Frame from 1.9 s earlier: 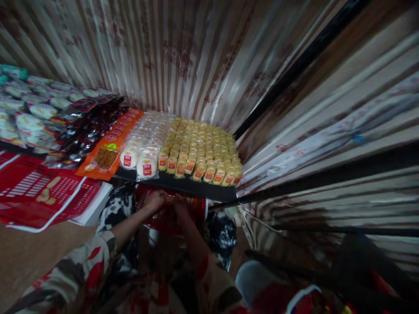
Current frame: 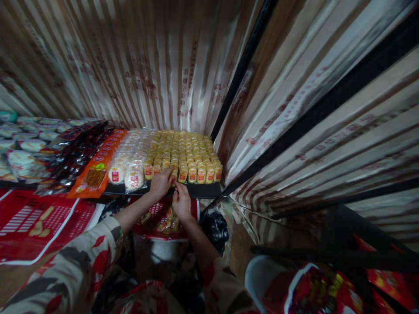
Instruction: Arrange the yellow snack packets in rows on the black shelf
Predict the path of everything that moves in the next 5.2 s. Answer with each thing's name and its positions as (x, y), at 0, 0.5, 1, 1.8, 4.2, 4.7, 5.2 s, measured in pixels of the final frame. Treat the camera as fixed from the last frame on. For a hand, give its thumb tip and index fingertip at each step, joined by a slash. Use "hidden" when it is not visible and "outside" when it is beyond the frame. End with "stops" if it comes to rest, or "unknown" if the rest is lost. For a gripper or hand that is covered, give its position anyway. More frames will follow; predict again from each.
left hand: (172, 176)/(174, 168) (169, 183)/(173, 175) (168, 190)/(174, 181) (171, 191)/(174, 180) unknown

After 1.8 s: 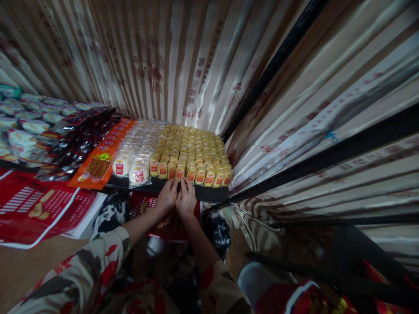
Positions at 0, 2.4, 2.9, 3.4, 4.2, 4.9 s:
yellow snack packet with red label: hidden hidden hidden (174, 208) (189, 212) (208, 201)

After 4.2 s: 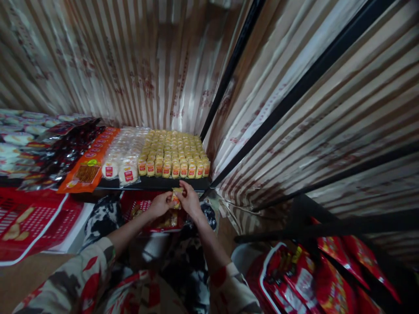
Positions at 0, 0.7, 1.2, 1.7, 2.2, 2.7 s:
yellow snack packet with red label: (177, 197) (191, 187) (205, 172) (206, 168) (205, 168) (202, 169)
left hand: (175, 203)/(174, 201) (190, 185)/(190, 180) (203, 172)/(203, 167) (209, 172)/(210, 169) (207, 174)/(210, 170) (195, 183)/(201, 177)
right hand: (177, 193)/(179, 183) (195, 190)/(195, 183) (196, 191)/(199, 179) (199, 187)/(207, 177) (197, 185)/(206, 176) (200, 187)/(203, 177)

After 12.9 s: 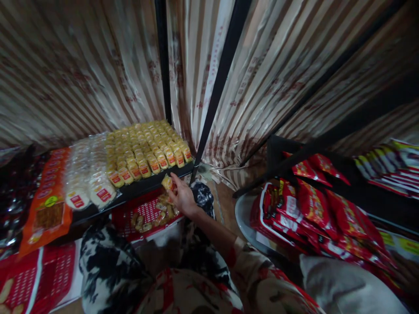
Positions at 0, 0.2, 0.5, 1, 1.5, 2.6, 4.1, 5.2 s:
yellow snack packet with red label: (168, 183) (167, 171) (166, 166) (170, 162) stops
right hand: (169, 190)/(170, 173) (169, 177)/(173, 160) (171, 172)/(173, 158) (178, 176)/(175, 164) (178, 176)/(174, 164) (178, 176)/(173, 165) (178, 177)/(173, 165) (183, 172)/(179, 165)

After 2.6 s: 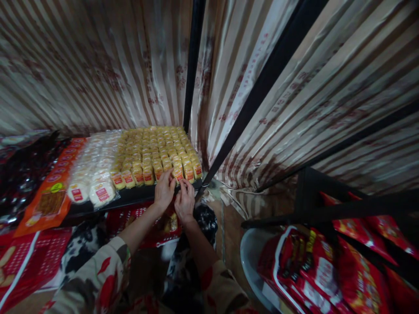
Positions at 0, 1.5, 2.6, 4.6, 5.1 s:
left hand: (174, 179)/(173, 170) (176, 175)/(178, 170) (178, 182)/(180, 175) unknown
right hand: (182, 194)/(179, 180) (181, 194)/(179, 180) (187, 191)/(186, 181) (163, 216)/(160, 211) (159, 220)/(156, 213)

